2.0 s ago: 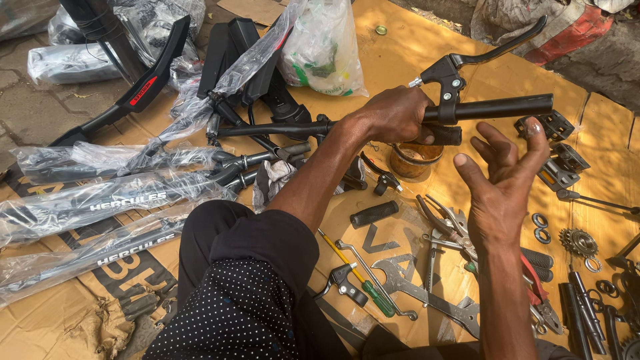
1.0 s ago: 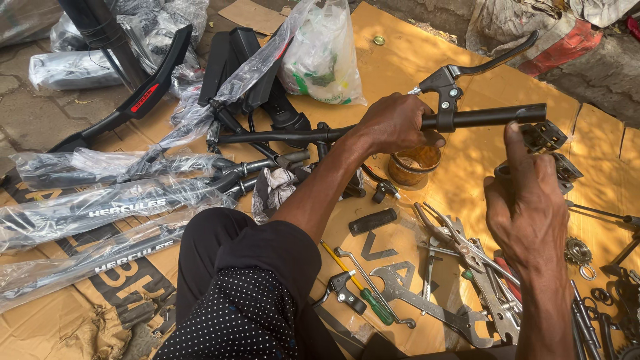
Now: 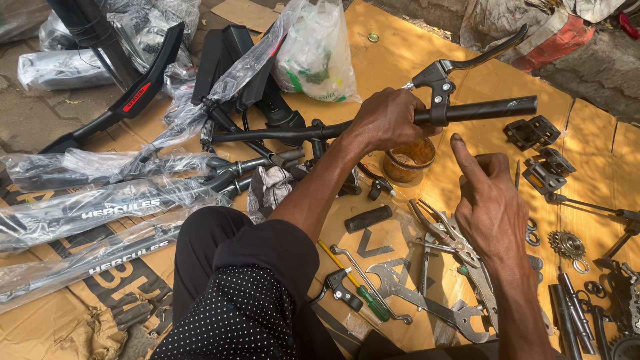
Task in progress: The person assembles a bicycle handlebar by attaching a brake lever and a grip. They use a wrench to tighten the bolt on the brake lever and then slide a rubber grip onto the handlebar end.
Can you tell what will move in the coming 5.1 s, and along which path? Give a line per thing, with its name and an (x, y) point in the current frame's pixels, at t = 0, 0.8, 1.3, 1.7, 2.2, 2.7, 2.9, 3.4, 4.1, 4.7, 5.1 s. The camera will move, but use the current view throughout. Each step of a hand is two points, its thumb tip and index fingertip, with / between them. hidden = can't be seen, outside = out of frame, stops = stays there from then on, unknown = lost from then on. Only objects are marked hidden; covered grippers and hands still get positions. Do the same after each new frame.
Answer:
black handlebar with brake lever: (376, 124) (373, 127) (374, 127) (374, 127) (373, 130) (372, 131) (378, 130) (374, 136) (372, 137) (362, 122) (360, 127)
long black textured rubber grip: hidden (498, 209) (494, 197) (515, 185) (559, 123) (528, 123) (540, 114) (521, 129) (502, 126) (500, 115) (498, 116)
left hand: (435, 139)/(410, 135) (428, 133)/(414, 132) (426, 133)/(411, 132) (421, 136)/(411, 133) (406, 139)/(405, 139) (413, 139)/(409, 137) (413, 134)/(408, 133) (419, 135)/(419, 134) (435, 136)/(427, 128) (416, 91)/(404, 121) (418, 127)/(405, 116)
right hand: (468, 184)/(469, 129) (495, 170)/(528, 93) (527, 176)/(497, 170) (491, 174)/(505, 148) (516, 141)/(522, 94) (476, 160)/(493, 147) (529, 126)/(553, 89) (487, 165)/(524, 151) (461, 159)/(499, 149) (493, 131)/(514, 122) (478, 150)/(521, 138)

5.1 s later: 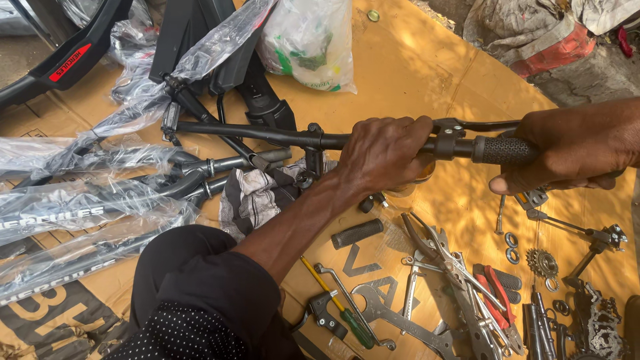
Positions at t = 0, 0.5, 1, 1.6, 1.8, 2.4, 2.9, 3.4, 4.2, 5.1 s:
black handlebar with brake lever: (362, 143) (368, 141) (376, 143) (372, 146) (377, 144) (385, 146) (389, 149) (388, 148) (389, 145) (393, 149)
long black textured rubber grip: (525, 152) (516, 150) (519, 151) (517, 151) (528, 146) (540, 154) (547, 157) (544, 156) (544, 152) (547, 161)
left hand: (431, 152)/(418, 137) (418, 146)/(415, 140) (440, 164)/(425, 142) (450, 175)/(439, 135) (453, 168)/(427, 139) (451, 166)/(415, 145) (458, 171)/(422, 147) (455, 172)/(421, 145) (457, 168)/(423, 139) (457, 175)/(427, 145)
right hand: (497, 189)/(546, 181) (498, 139)/(537, 154) (478, 164)/(524, 161) (507, 184)/(529, 128) (515, 179)/(532, 97) (414, 214)/(442, 180) (421, 194)/(420, 185) (419, 193)/(432, 166) (428, 202)/(443, 187) (343, 183)/(344, 169)

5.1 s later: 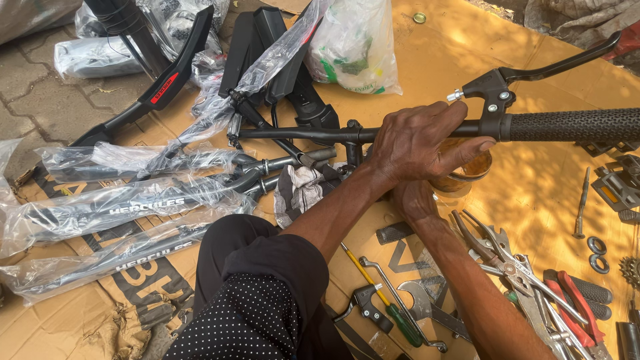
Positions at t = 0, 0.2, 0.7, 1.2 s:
black handlebar with brake lever: (424, 131) (421, 129) (429, 127) (451, 167)
long black textured rubber grip: (582, 125) (579, 123) (579, 119) (628, 221)
left hand: (487, 148)/(458, 125) (483, 147)/(450, 129) (480, 140)/(456, 120) (528, 209)/(504, 187)
right hand: (388, 176)/(388, 164) (391, 181)/(391, 167) (418, 214)/(422, 194) (421, 282)/(416, 274)

